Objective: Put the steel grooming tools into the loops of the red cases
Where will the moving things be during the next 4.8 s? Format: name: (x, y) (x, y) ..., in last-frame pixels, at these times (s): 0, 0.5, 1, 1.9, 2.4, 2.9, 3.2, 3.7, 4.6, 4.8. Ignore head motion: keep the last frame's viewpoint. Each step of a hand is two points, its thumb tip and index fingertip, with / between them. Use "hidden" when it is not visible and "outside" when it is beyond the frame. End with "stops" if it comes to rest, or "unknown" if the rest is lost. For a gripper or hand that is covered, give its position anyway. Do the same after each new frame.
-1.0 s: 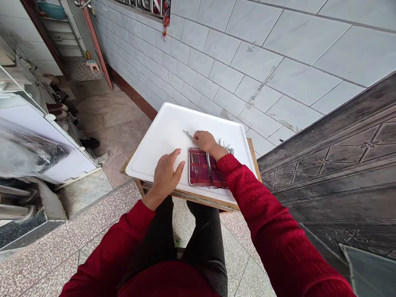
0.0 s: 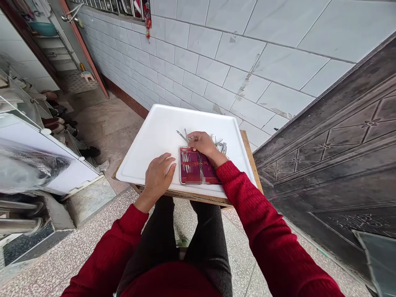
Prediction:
left hand: (174, 164)/(176, 160) (174, 165)/(177, 163) (174, 165)/(177, 164) (174, 165)/(176, 163) (175, 165)/(177, 164) (175, 165)/(176, 162) (175, 165)/(176, 163) (174, 166)/(176, 163) (180, 172)/(182, 167) (180, 172)/(182, 166)

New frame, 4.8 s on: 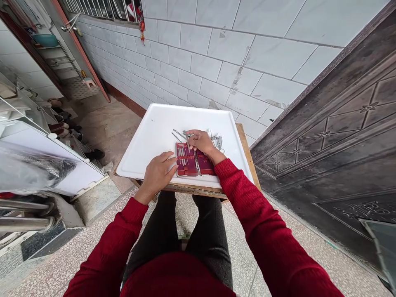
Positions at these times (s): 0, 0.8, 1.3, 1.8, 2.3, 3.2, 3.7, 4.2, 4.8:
thin steel pick: (188, 140) (187, 147) (185, 151) hidden hidden hidden hidden hidden hidden
slim steel manicure stick: (176, 137) (176, 137) (176, 137) (175, 136) (179, 138) (189, 143) (189, 147) (188, 151) hidden
right hand: (187, 143)/(185, 134) (188, 143)/(185, 142) (189, 145)/(184, 147) (176, 138)/(181, 140) (174, 139)/(181, 140) (186, 146)/(185, 136) (188, 144)/(186, 141) (189, 145)/(186, 147) (189, 137)/(187, 140)

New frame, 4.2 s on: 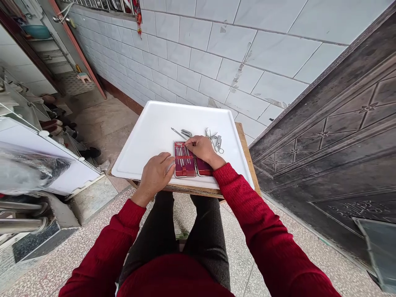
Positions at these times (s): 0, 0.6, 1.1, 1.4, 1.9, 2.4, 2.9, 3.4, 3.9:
long steel cuticle pusher: (178, 133) (178, 133) (178, 133) (176, 133) (181, 126) (187, 126) (184, 132) (188, 141) (188, 144)
right hand: (187, 145)/(184, 147) (187, 136)/(186, 139) (184, 136)/(183, 132) (181, 139)/(181, 134) (183, 134)/(183, 137) (184, 133)/(188, 136) (184, 143)/(187, 138) (188, 149)/(187, 138) (189, 152)/(184, 138)

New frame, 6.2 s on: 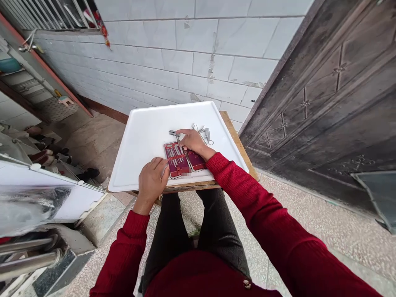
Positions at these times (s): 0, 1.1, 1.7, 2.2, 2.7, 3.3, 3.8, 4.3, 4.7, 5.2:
steel nail clipper: (173, 134) (173, 134) (173, 134) (173, 134) (173, 134) hidden hidden hidden (164, 134) (173, 137)
right hand: (178, 143)/(174, 135) (182, 140)/(177, 139) (182, 132)/(178, 134) (174, 135)/(175, 131) (174, 135)/(176, 131) (172, 137)/(170, 137) (172, 140)/(168, 141) (172, 140)/(171, 141) (166, 140)/(167, 137) (177, 143)/(175, 142)

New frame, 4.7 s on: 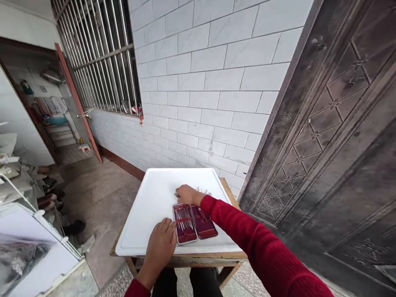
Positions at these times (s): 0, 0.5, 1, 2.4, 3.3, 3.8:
steel nail clipper: (178, 195) (186, 199) (190, 223) (187, 226) (187, 232) (187, 232)
steel nail clipper: (184, 193) (184, 193) (184, 193) (184, 193) (183, 194) (191, 227)
right hand: (179, 201)/(180, 197) (189, 205)/(187, 204) (198, 232)/(191, 224) (187, 222)/(185, 224) (185, 197)/(186, 194) (196, 227)/(195, 226)

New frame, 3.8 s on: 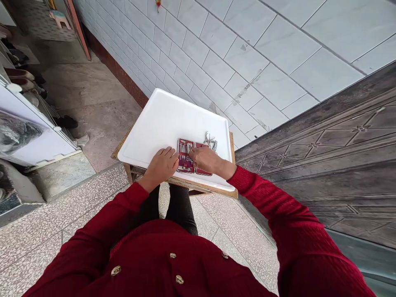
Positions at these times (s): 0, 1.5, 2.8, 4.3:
left hand: (177, 160)/(180, 155) (177, 160)/(179, 155) (188, 110)/(186, 110) (190, 126)/(187, 133)
right hand: (195, 161)/(193, 160) (184, 164)/(181, 165) (213, 152)/(210, 151) (212, 137)/(208, 139)

